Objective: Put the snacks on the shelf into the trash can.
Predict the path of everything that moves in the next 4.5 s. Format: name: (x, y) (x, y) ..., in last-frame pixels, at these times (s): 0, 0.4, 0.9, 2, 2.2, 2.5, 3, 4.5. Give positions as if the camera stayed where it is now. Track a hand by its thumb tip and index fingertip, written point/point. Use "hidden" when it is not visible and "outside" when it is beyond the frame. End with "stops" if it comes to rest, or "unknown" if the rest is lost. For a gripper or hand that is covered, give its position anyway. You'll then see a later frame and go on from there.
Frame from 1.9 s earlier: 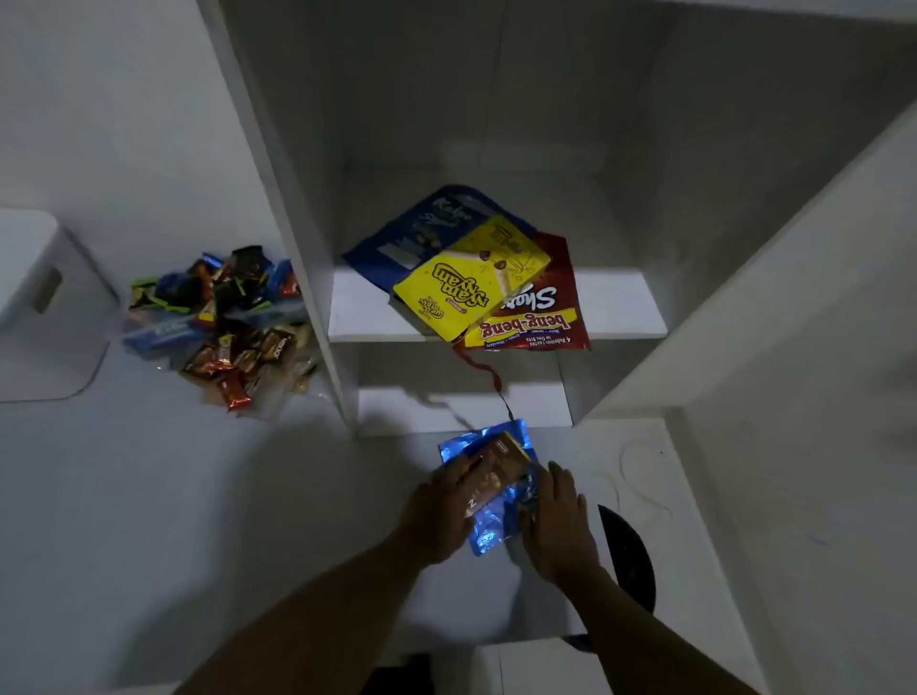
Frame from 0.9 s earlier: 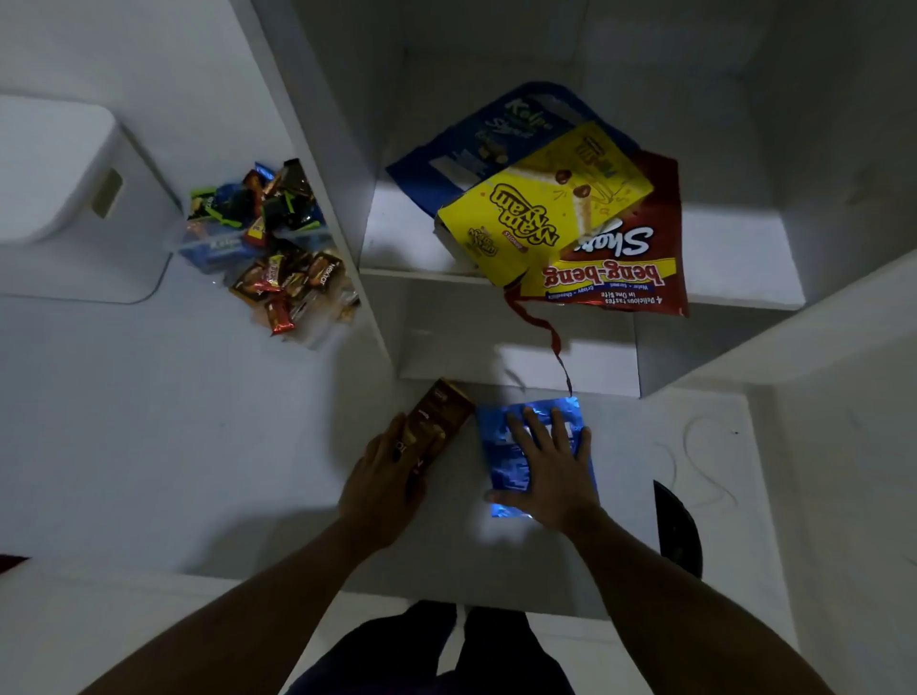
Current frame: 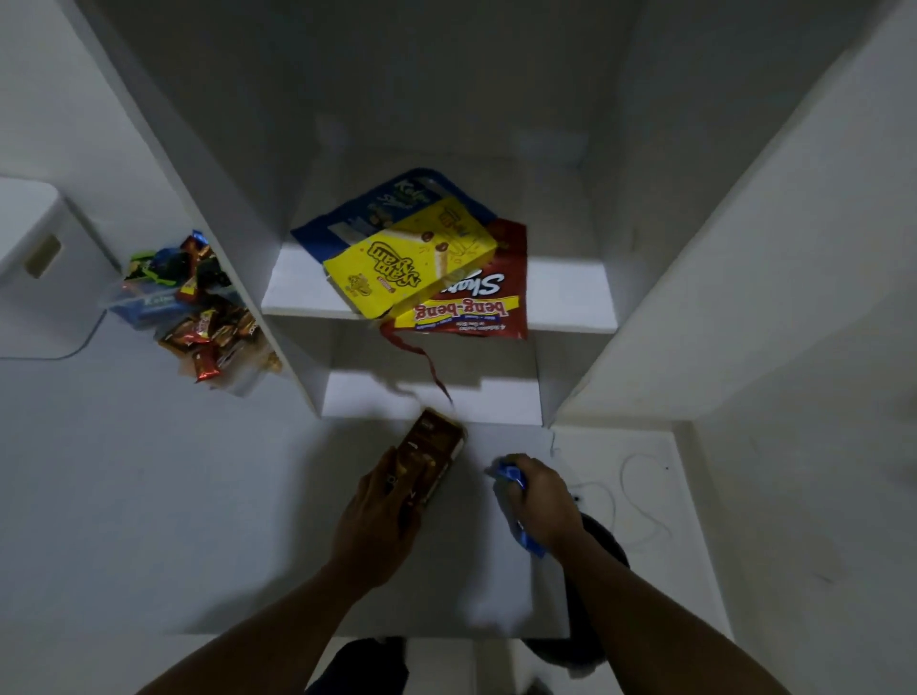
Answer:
brown snack box: (428, 453) (614, 498) (657, 543) (557, 564) hidden hidden hidden hidden
shiny blue foil pouch: (516, 499) (695, 555) (708, 610) (598, 574) (602, 572) (633, 582) hidden hidden
yellow Nyam Nyam box: (411, 258) (411, 258) (411, 258) (411, 258) (411, 258) (411, 258) (411, 258) (352, 147)
left hand: (419, 507)/(415, 455) (611, 555)/(605, 503) (664, 584)/(653, 538) (578, 581)/(563, 555) (585, 577)/(568, 550) (623, 562)/(603, 533) (617, 453)/(595, 410) (366, 196)/(295, 125)
right hand: (509, 481)/(499, 462) (668, 524)/(671, 499) (689, 586)/(682, 580) (586, 547)/(596, 553) (606, 555)/(607, 565) (652, 563)/(652, 559) (688, 452)/(673, 428) (393, 335)/(383, 227)

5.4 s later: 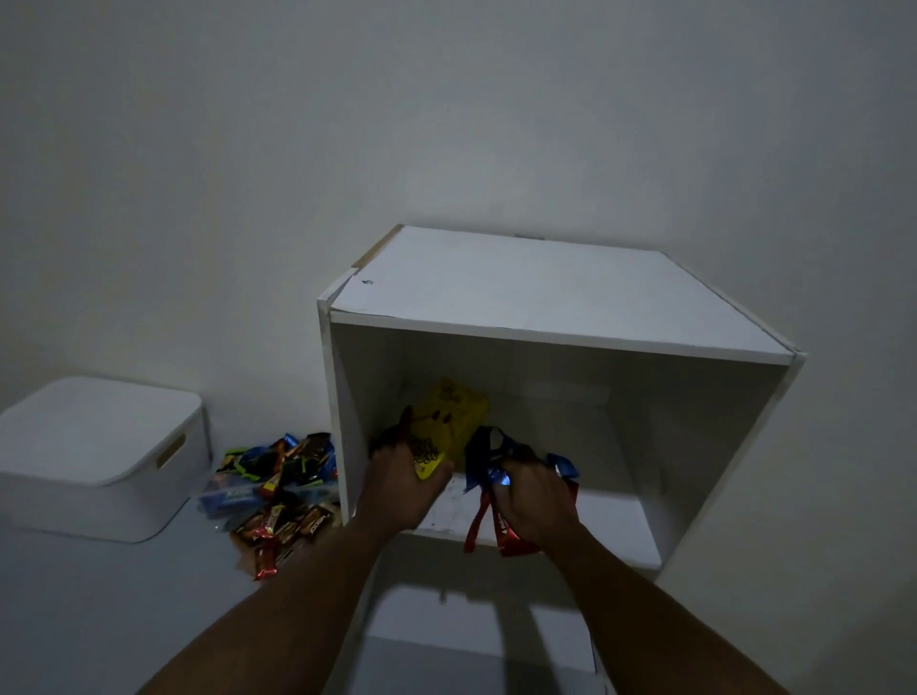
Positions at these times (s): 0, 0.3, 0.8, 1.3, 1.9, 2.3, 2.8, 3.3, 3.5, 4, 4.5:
yellow Nyam Nyam box: (444, 424) (442, 424) (441, 426) (456, 431) (574, 620) outside outside outside outside outside outside
bunch of blue and red snack pouches: (516, 487) (514, 485) (511, 496) (529, 503) outside outside outside outside outside outside outside
left hand: (453, 461)/(407, 405) (453, 457)/(402, 409) (451, 456)/(399, 402) (466, 467)/(419, 409) outside/(566, 612) outside outside outside outside outside outside
right hand: (500, 476)/(499, 476) (460, 490)/(491, 471) (467, 480)/(502, 453) (497, 474)/(532, 414) outside/(692, 685) outside outside outside outside outside outside

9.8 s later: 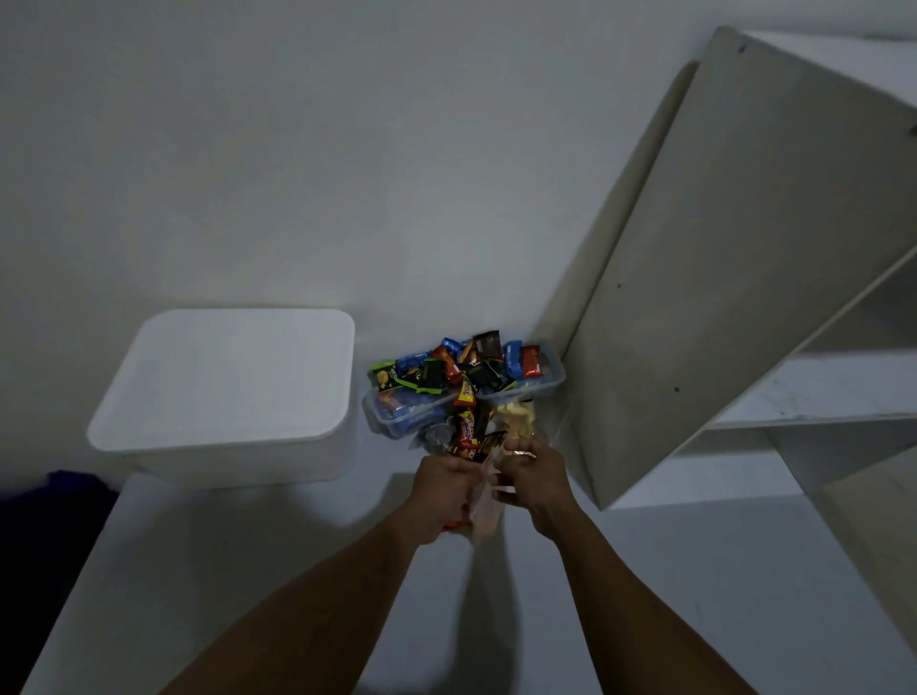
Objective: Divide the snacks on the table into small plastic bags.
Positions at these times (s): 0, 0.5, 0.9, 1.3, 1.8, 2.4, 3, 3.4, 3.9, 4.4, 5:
clear bag of orange snacks: (486, 504) (490, 511) (475, 503) (468, 486) (457, 487) (455, 496) (456, 491) (465, 485) (461, 487) (463, 488) (419, 555)
left hand: (480, 478)/(488, 477) (481, 474)/(489, 466) (470, 462)/(473, 460) (453, 454)/(459, 457) (453, 456)/(459, 462) (461, 455)/(465, 455) (452, 459)/(455, 455) (440, 459)/(448, 462) (448, 470)/(451, 471) (449, 464)/(455, 463) (403, 496)/(403, 509)
right hand: (497, 463)/(502, 449) (500, 482)/(500, 453) (482, 471)/(488, 477) (472, 456)/(474, 466) (480, 467)/(482, 475) (476, 458)/(474, 458) (486, 451)/(480, 455) (493, 461)/(490, 463) (472, 468)/(471, 467) (482, 464)/(474, 462) (430, 532)/(428, 535)

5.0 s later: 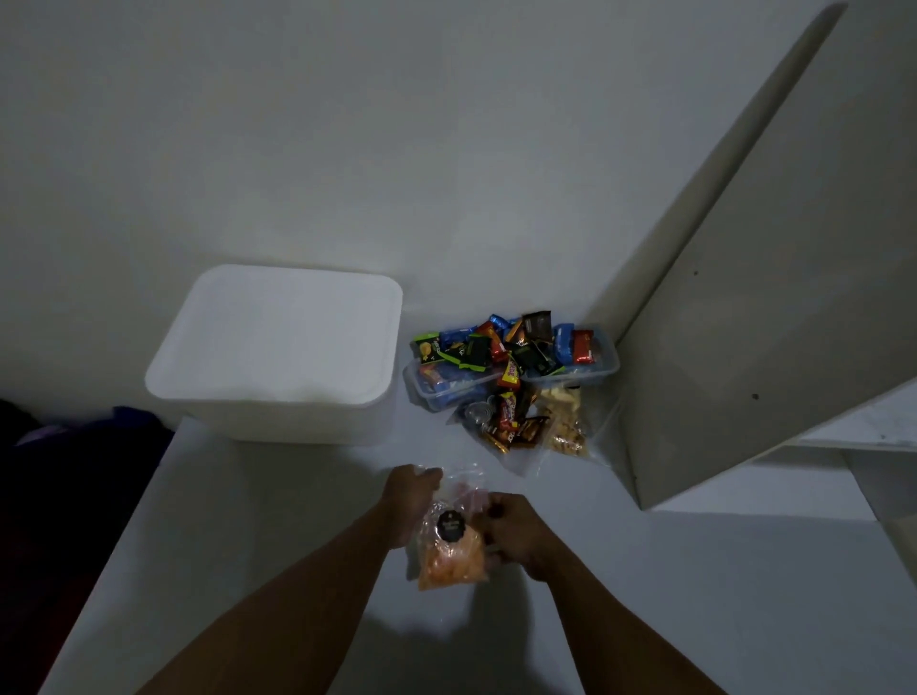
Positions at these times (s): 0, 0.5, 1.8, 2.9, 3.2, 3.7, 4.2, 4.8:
clear bag of orange snacks: (451, 533) (435, 564) stops
clear bag of dark cookies: (490, 426) (490, 426) (537, 426) (491, 452) (493, 456) (508, 461) (521, 491) (539, 596)
left hand: (440, 473)/(439, 486) (435, 546)/(427, 519) (525, 400)/(524, 382) (486, 408)/(491, 413) (494, 426)/(496, 428) (503, 432)/(499, 439) (497, 439)/(518, 442) (520, 571)/(526, 511)
right hand: (465, 513)/(462, 515) (459, 550)/(459, 541) (556, 424)/(559, 425) (513, 426)/(509, 434) (509, 428)/(508, 440) (544, 441)/(548, 460) (548, 457)/(550, 457) (556, 563)/(574, 554)

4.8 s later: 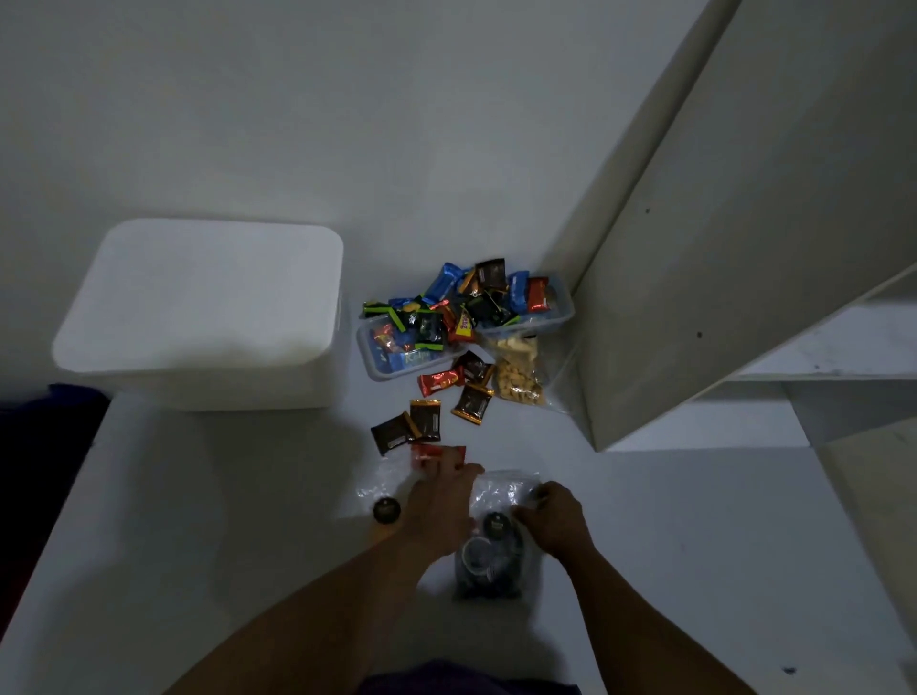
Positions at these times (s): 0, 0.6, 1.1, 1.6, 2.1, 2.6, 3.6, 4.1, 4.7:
clear bag of pale yellow snacks: (517, 350) (517, 350) (526, 347) (546, 351) (466, 392) (462, 389) (429, 386) (460, 392) (580, 504)
left hand: (475, 520)/(481, 462) (515, 441)/(503, 397) (542, 398)/(552, 378) (513, 316)/(503, 296) (476, 335)/(479, 339) (475, 326)/(479, 329) (422, 313)/(427, 321) (446, 336)/(452, 340) (545, 451)/(531, 429)
right hand: (511, 509)/(529, 499) (545, 415)/(551, 420) (553, 361)/(560, 361) (562, 334)/(565, 325) (486, 338)/(493, 341) (484, 328)/(487, 338) (488, 357)/(481, 369) (508, 371)/(535, 407) (590, 473)/(605, 506)

